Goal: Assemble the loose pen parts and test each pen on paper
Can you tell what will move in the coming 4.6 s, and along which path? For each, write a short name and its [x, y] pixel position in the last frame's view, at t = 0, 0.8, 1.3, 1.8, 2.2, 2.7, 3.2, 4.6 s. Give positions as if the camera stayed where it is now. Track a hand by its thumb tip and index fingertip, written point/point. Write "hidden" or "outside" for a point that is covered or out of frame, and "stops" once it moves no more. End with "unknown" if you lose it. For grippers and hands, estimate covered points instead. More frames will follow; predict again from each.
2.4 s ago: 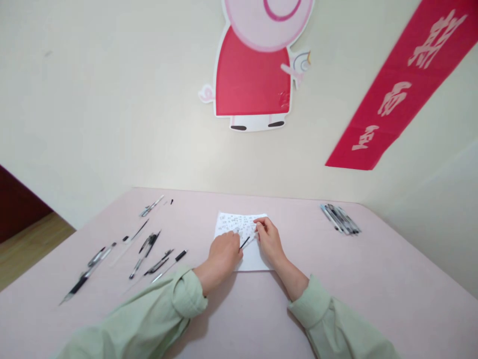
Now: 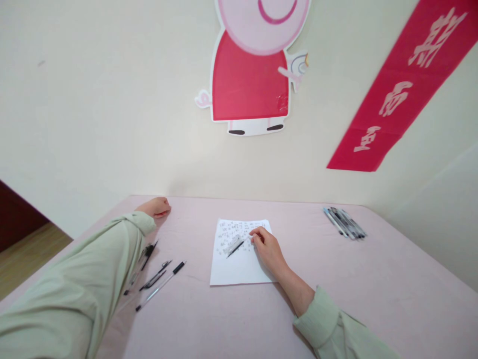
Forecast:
black ink refill: [235, 248] [235, 248] [235, 248] [235, 248] [235, 248] [235, 248] [241, 242] [247, 232]
left hand: [171, 210]/[170, 211] [190, 219]/[188, 216] [188, 220]/[188, 222] [240, 248]/[243, 245] [231, 249]/[231, 247] [222, 253]/[224, 254] [222, 249]/[226, 248] [231, 238]/[233, 236]

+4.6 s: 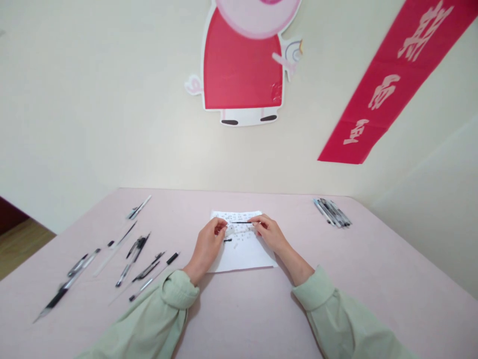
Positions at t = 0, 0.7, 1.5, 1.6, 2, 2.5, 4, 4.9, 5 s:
black ink refill: [240, 222] [238, 226] [236, 226] [234, 226] [222, 223] [226, 227] [229, 231] hidden hidden
small black pen part: [228, 240] [228, 240] [228, 240] [228, 240] [228, 240] hidden [228, 242] [228, 232] [229, 230]
left hand: [225, 228]/[227, 227] [225, 230]/[229, 228] [224, 227]/[228, 227] [223, 225]/[227, 226] [213, 226]/[215, 225] [218, 234]/[223, 233] [225, 246]/[225, 246] [231, 239]/[230, 244] [231, 238]/[230, 243]
right hand: [254, 224]/[248, 223] [252, 226]/[244, 225] [248, 227]/[244, 228] [248, 226]/[244, 224] [242, 234]/[232, 230] [240, 236]/[233, 234] [240, 246]/[237, 247] [238, 237]/[232, 234] [238, 236]/[233, 234]

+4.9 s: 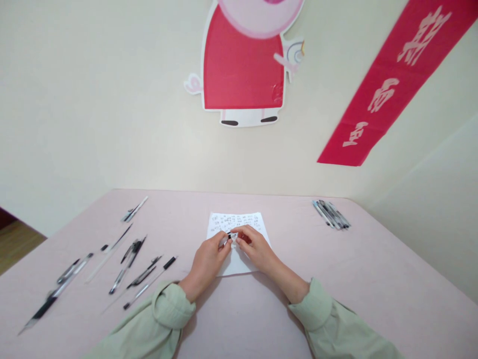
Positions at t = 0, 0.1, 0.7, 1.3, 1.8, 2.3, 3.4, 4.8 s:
clear pen barrel with clip: [235, 237] [235, 239] [220, 237] [220, 237] [221, 237] [221, 237] [227, 240] [211, 224]
left hand: [230, 242]/[229, 247] [231, 241]/[230, 246] [231, 235]/[233, 237] [231, 236]/[234, 236] [229, 236]/[231, 234] [230, 235]/[233, 235] [235, 243]/[234, 245] [216, 225]/[218, 224]
right hand: [238, 240]/[232, 237] [238, 239]/[232, 236] [234, 237]/[237, 236] [235, 236]/[237, 236] [236, 235]/[238, 236] [235, 236]/[237, 234] [234, 237]/[231, 232] [241, 230]/[242, 225]

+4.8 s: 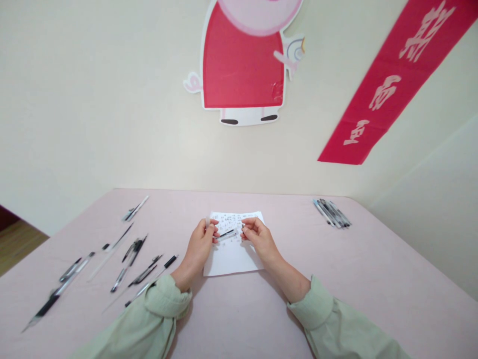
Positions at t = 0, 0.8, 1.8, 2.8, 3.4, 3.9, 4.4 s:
clear pen barrel with clip: [211, 223] hidden hidden [220, 231] [220, 231] [216, 230] [203, 221]
clear pen tube: hidden hidden hidden hidden hidden [221, 246] [210, 236]
left hand: [216, 224]/[219, 223] [220, 237]/[222, 235] [229, 231]/[226, 234] [233, 233]/[228, 237] [233, 233]/[229, 238] [226, 232]/[226, 231] [211, 222]/[211, 220]
right hand: [242, 229]/[243, 224] [243, 230]/[242, 226] [242, 233]/[236, 229] [240, 238]/[230, 232] [241, 238]/[232, 230] [241, 235]/[237, 234] [242, 233]/[234, 228]

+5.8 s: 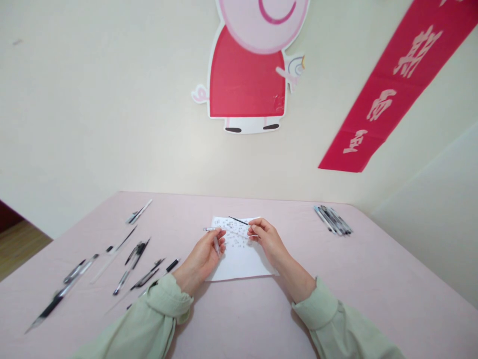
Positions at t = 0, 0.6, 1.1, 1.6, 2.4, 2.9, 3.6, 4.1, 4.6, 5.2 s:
black ink refill: [240, 221] [225, 236] [230, 241] [232, 241] [234, 240] [234, 240] [253, 229] [248, 228] [237, 233] [236, 235]
clear pen barrel with clip: [212, 229] [214, 231] [220, 233] [222, 234] [225, 234] [225, 235] [216, 232] stops
left hand: [221, 231]/[221, 230] [225, 233]/[227, 232] [230, 239]/[233, 240] [232, 241]/[234, 242] [233, 242]/[236, 244] [233, 241]/[235, 243] [225, 234]/[223, 235] [225, 233]/[223, 235] [230, 235]/[226, 236] [230, 235]/[225, 235]
right hand: [251, 227]/[250, 226] [241, 234]/[239, 234] [236, 225]/[233, 226] [237, 226]/[238, 224] [239, 233]/[237, 231] [237, 238]/[235, 235] [257, 227]/[261, 227] [255, 227]/[257, 227] [247, 235]/[246, 236] [245, 237]/[244, 238]

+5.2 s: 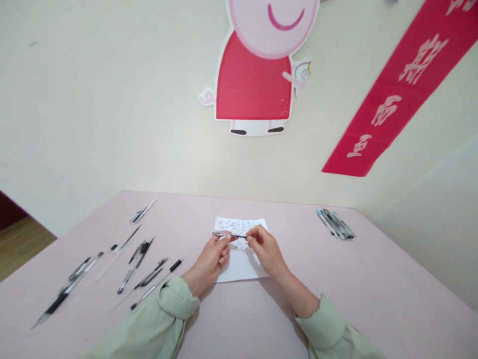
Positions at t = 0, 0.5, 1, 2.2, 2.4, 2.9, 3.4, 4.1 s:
black ink refill: [240, 236] [241, 251] [239, 260] [245, 222] [245, 222] [238, 227] [236, 230] [235, 231]
clear pen barrel with clip: [221, 234] [229, 231] [239, 242] [259, 233] [260, 235] [257, 236] [256, 239] [254, 238]
left hand: [234, 236]/[229, 236] [237, 238]/[236, 241] [241, 244]/[241, 250] [232, 235]/[228, 235] [229, 235]/[228, 233] [214, 223]/[216, 221] stops
right hand: [249, 238]/[248, 239] [249, 236]/[245, 235] [245, 245]/[235, 239] [255, 234]/[250, 229] [255, 234]/[250, 229] [254, 238]/[248, 234] stops

